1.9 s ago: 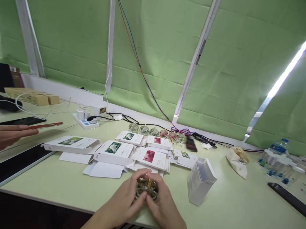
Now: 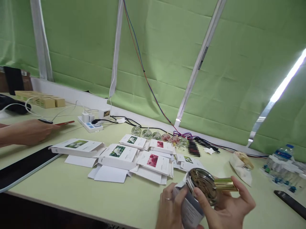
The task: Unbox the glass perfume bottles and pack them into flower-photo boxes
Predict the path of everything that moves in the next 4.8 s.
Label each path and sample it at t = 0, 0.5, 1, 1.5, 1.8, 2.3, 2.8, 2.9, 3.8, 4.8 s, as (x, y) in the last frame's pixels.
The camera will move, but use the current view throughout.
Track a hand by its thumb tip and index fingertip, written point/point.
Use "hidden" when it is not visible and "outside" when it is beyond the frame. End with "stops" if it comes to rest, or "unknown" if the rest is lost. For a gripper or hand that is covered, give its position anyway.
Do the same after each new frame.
round glass perfume bottle with gold cap: (205, 186) (189, 188) (181, 193) (172, 185) (173, 183) (175, 186) hidden hidden hidden hidden
small white perfume box: (188, 205) (182, 203) (179, 199) (172, 193) (171, 193) (174, 195) (172, 196) (172, 196) (173, 195) (177, 197)
left hand: (197, 216)/(183, 189) (185, 208)/(170, 178) (180, 201)/(165, 177) (172, 198)/(155, 166) (170, 196)/(161, 178) (168, 185)/(168, 190) (164, 176)/(168, 178) (165, 176)/(169, 179) (159, 180)/(169, 184) (167, 191)/(175, 196)
right hand: (200, 186)/(227, 175) (190, 191)/(195, 171) (185, 203)/(178, 194) (192, 194)/(193, 191) (184, 199)/(184, 190) (187, 189)/(187, 178) (186, 189)/(182, 189) (186, 189)/(183, 190) (187, 189)/(184, 196) (185, 189)/(185, 195)

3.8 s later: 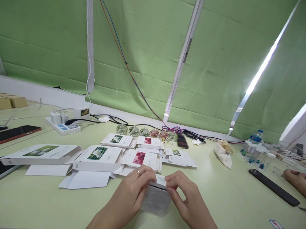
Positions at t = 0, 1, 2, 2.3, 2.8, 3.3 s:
small white perfume box: (156, 196) (161, 197) (162, 197) (164, 197) (165, 198) (164, 199)
left hand: (143, 181)/(154, 184) (151, 192)/(160, 195) (148, 189)/(162, 193) (155, 193)/(166, 191) (158, 194)/(169, 196) (158, 189)/(167, 196)
right hand: (171, 187)/(169, 194) (170, 186)/(170, 193) (174, 193)/(169, 195) (174, 192)/(166, 193) (171, 189)/(168, 196) (173, 187)/(168, 190)

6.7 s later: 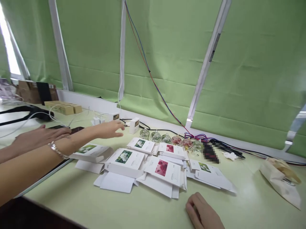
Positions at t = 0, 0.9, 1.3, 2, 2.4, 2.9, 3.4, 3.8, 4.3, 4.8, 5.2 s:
white box with light green flower photo: (90, 152) (90, 152) (85, 153) outside outside outside (152, 222) (151, 225) stops
left hand: (123, 133)/(123, 130) (108, 144)/(113, 138) (89, 151)/(101, 142) (151, 226)/(160, 211) outside/(145, 212) outside/(145, 195) outside/(144, 192) outside/(145, 193) stops

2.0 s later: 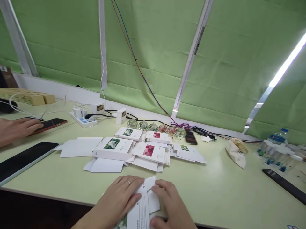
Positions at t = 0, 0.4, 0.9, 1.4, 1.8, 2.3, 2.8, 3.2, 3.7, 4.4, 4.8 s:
white box with light green flower photo: (135, 210) (133, 206) (139, 196) (140, 190) (140, 192) stops
left hand: (139, 194)/(147, 183) outside/(134, 186) (123, 210)/(133, 174) (127, 199)/(132, 172) (128, 200)/(133, 173) stops
right hand: (153, 213)/(154, 189) outside/(151, 197) (160, 223)/(162, 184) (158, 211)/(162, 180) (163, 209)/(168, 176) (160, 210)/(161, 180) (159, 212)/(160, 186) (159, 212)/(159, 185) (164, 200)/(165, 189) (165, 201)/(159, 198) (166, 203)/(159, 198)

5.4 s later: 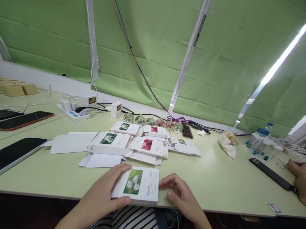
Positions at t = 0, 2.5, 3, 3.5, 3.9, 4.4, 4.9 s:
white box with light green flower photo: (136, 184) (188, 171) stops
plain white cardboard insert: (71, 142) (71, 142) (71, 142) (109, 165) (143, 186) (144, 193) (143, 178)
left hand: (127, 195)/(130, 168) (126, 117)/(125, 114) (72, 148)/(90, 131) unknown

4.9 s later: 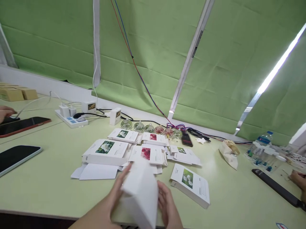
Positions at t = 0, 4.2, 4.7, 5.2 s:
white box with light green flower photo: (190, 183) (167, 201) (167, 203) (186, 186)
plain white cardboard insert: (141, 193) (167, 213) (165, 200) (193, 180)
left hand: outside/(129, 165) outside/(178, 204) (165, 218)/(168, 174) (171, 201)/(164, 162)

